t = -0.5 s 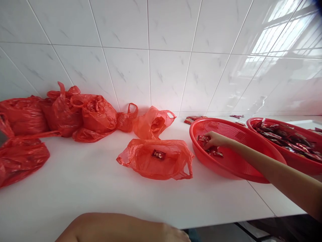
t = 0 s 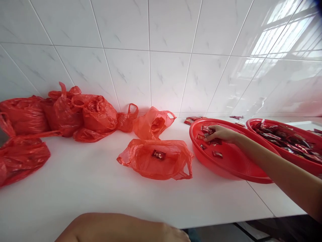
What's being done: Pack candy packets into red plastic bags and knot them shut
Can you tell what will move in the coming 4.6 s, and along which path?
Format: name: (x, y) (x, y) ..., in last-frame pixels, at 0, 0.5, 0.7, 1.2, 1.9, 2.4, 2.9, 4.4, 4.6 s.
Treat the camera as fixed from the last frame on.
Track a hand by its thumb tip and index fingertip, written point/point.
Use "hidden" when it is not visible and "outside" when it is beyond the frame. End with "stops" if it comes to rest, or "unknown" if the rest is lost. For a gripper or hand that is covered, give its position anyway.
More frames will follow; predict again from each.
handful of red candy packets: (210, 135) (209, 135) (212, 130) (171, 144) (161, 150) (159, 156) (158, 157) (156, 154) (156, 154)
right hand: (204, 141)/(207, 137) (204, 142)/(203, 136) (206, 137)/(202, 131) (170, 155)/(167, 145) (169, 153)/(160, 148) (164, 153)/(160, 148) (162, 150)/(163, 147) (161, 135)/(155, 137) (161, 142)/(158, 138)

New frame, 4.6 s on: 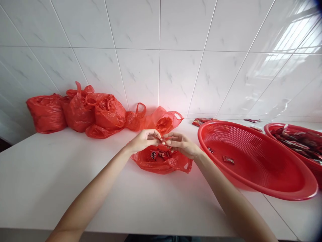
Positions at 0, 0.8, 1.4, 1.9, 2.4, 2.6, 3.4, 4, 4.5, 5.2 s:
red candy packet with gold pattern: (164, 143) (166, 145) (164, 149) (162, 149) (162, 150) (164, 149) (162, 151) (161, 153) (159, 149) (161, 157)
left hand: (162, 143)/(161, 140) (162, 143)/(165, 137) (163, 148)/(164, 142) (163, 146)/(159, 150) (165, 142)/(160, 149) (164, 144)/(162, 147) (164, 145)/(162, 148) (163, 143)/(160, 148) (161, 136)/(160, 144) (160, 162)/(166, 150)
right hand: (167, 143)/(165, 138) (165, 146)/(165, 141) (164, 149)/(167, 151) (166, 150)/(170, 151) (163, 151)/(167, 150) (165, 149)/(164, 147) (164, 148)/(165, 148) (167, 147)/(166, 147) (166, 142)/(166, 143) (166, 158)/(162, 151)

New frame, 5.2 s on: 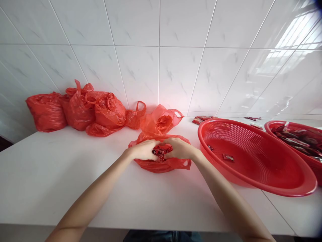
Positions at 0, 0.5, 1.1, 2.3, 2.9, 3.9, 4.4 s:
translucent red plastic bag: (160, 159) (158, 149) (158, 147) (151, 151) (150, 149) (149, 151) (157, 140)
left hand: (160, 159)/(166, 148) (154, 153)/(159, 140) (139, 140)/(144, 131) (109, 115)/(106, 90) (139, 129)/(140, 114) (151, 119)/(155, 125) (136, 123)/(135, 109)
right hand: (166, 156)/(162, 149) (177, 161)/(168, 150) (182, 158)/(174, 151) (205, 108)/(199, 106) (177, 127)/(179, 105) (152, 148)/(153, 120) (186, 110)/(175, 116)

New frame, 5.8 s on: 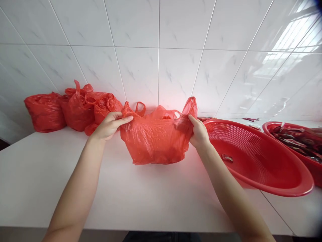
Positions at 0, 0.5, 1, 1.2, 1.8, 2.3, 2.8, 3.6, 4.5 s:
translucent red plastic bag: (157, 140) (160, 135) (160, 142) (159, 140) (158, 140) (156, 143) (158, 149) (155, 153) (156, 156)
left hand: (134, 117)/(132, 121) (128, 109)/(131, 110) (132, 112)/(134, 111) (127, 109)/(131, 111) (129, 110)/(131, 115) (129, 108)/(130, 115) (161, 132)/(161, 137) (158, 129)/(152, 131) (158, 130)/(154, 137)
right hand: (188, 113)/(187, 117) (189, 115)/(189, 116) (185, 117)/(182, 118) (187, 117)/(183, 117) (189, 113)/(182, 116) (186, 114)/(179, 119) (168, 122)/(172, 136) (160, 144)/(152, 142) (165, 141)/(158, 135)

